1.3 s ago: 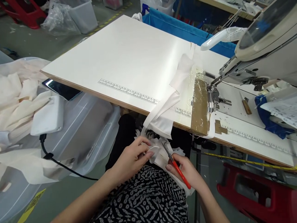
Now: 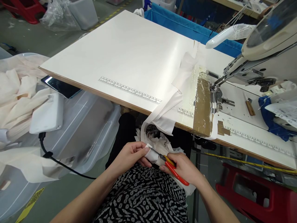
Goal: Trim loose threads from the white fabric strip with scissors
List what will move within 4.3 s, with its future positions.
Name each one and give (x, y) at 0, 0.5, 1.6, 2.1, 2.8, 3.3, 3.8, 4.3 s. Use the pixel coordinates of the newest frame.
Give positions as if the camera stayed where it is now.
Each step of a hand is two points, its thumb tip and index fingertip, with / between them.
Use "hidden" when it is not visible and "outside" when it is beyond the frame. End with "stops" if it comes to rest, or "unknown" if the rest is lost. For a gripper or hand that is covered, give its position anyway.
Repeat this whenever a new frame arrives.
red and yellow handled scissors: (170, 165) (166, 164) (189, 177) (250, 194) (205, 193) (172, 162) (168, 161) (166, 160)
white fabric strip: (167, 107) (166, 107) (179, 110) (163, 122) (177, 106) (172, 107) stops
left hand: (114, 146)/(111, 154) (114, 149)/(111, 157) (136, 87)/(131, 86) (123, 105)/(119, 97) (113, 149)/(111, 153) (111, 147)/(109, 154) stops
right hand: (121, 169)/(136, 166) (119, 166)/(133, 164) (136, 161)/(138, 164) (175, 170)/(171, 171) (153, 185)/(157, 188) (123, 166)/(135, 162) (120, 162)/(135, 159) (119, 161)/(133, 159)

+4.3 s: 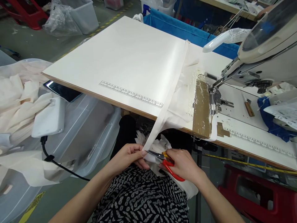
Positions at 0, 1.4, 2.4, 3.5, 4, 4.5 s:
red and yellow handled scissors: (166, 162) (171, 164) (174, 167) (169, 163) (165, 162) (168, 164)
white fabric strip: (169, 108) (172, 103) (152, 94) stops
left hand: (111, 150)/(108, 157) (108, 135)/(105, 125) (114, 150)/(111, 156) (113, 147)/(111, 155) (114, 149)/(112, 157) (114, 149)/(112, 158)
right hand: (120, 163)/(134, 161) (125, 163)/(138, 164) (125, 169)/(135, 168) (121, 169)/(136, 165) (119, 165)/(133, 162) (121, 165)/(135, 164)

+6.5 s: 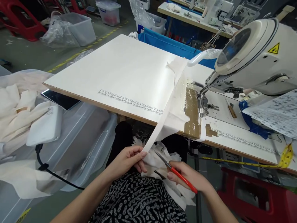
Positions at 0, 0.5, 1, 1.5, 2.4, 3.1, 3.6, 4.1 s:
red and yellow handled scissors: (174, 171) (165, 165) (163, 164) (159, 163) (178, 170) (163, 164) (161, 163) (160, 164)
white fabric strip: (169, 113) (166, 114) (165, 113) (165, 114) (143, 97) (140, 102) stops
left hand: (110, 150)/(108, 157) (109, 150)/(107, 158) (108, 150)/(107, 159) (109, 151)/(107, 160) (95, 148)/(95, 148) (109, 151)/(109, 160) (106, 150)/(106, 159) (107, 150)/(106, 160)
right hand: (128, 176)/(137, 176) (119, 170)/(132, 166) (118, 167)/(132, 166) (114, 165)/(127, 162) (131, 173)/(140, 175) (118, 171)/(129, 170) (116, 174)/(130, 169) (115, 171)/(130, 168)

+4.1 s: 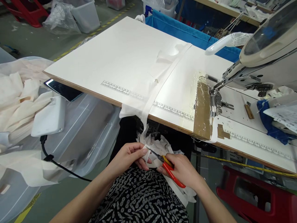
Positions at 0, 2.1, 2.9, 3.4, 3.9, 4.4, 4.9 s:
red and yellow handled scissors: (167, 165) hidden (173, 167) (171, 167) (166, 163) (176, 169) (188, 171)
white fabric strip: (148, 98) (172, 105) (170, 103) (171, 103) (169, 103) (172, 97) (154, 92)
left hand: (111, 147)/(110, 157) (114, 148)/(110, 148) (113, 149)/(111, 157) (112, 149)/(110, 157) (111, 150)/(110, 158) (108, 135)/(107, 125) (89, 142)/(88, 142)

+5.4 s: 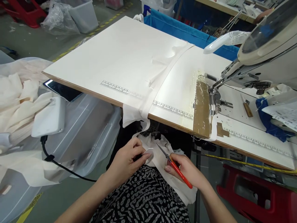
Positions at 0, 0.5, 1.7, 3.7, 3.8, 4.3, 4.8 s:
red and yellow handled scissors: (173, 165) (168, 163) (164, 160) (225, 203) (206, 192) (171, 166) (169, 166)
white fabric strip: (151, 96) (149, 95) (149, 95) (171, 103) (173, 104) (171, 103) (170, 105)
left hand: (111, 152)/(105, 160) (111, 147)/(110, 156) (111, 149)/(110, 159) (110, 148)/(107, 149) (113, 151)/(112, 152) (113, 149)/(110, 155) (113, 149)/(110, 156)
right hand: (125, 169)/(136, 168) (121, 172)/(134, 166) (118, 165)/(132, 161) (172, 201)/(174, 200) (155, 188)/(158, 194) (122, 169)/(133, 168) (120, 167)/(134, 165)

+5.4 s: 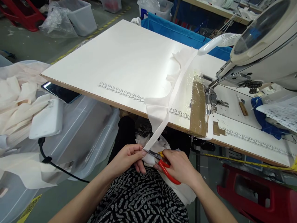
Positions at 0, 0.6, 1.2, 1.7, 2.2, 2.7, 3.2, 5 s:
red and yellow handled scissors: (163, 162) (171, 165) (184, 170) (171, 163) (166, 157) (165, 160) (163, 159) (220, 196)
white fabric strip: (165, 104) (168, 98) (155, 89) (143, 93) (142, 94) (142, 94) (141, 94) (165, 100)
left hand: (110, 149)/(108, 157) (105, 143)/(104, 137) (80, 138)/(80, 137) (108, 152)/(105, 156) (108, 146)/(108, 154) (108, 145)/(107, 154) (107, 146)/(106, 155) (106, 147)/(104, 153)
right hand: (117, 165)/(129, 161) (123, 167)/(138, 165) (134, 169)/(142, 172) (123, 169)/(133, 168) (120, 167)/(132, 162) (118, 168)/(133, 163) (117, 165)/(132, 162) (172, 201)/(172, 194)

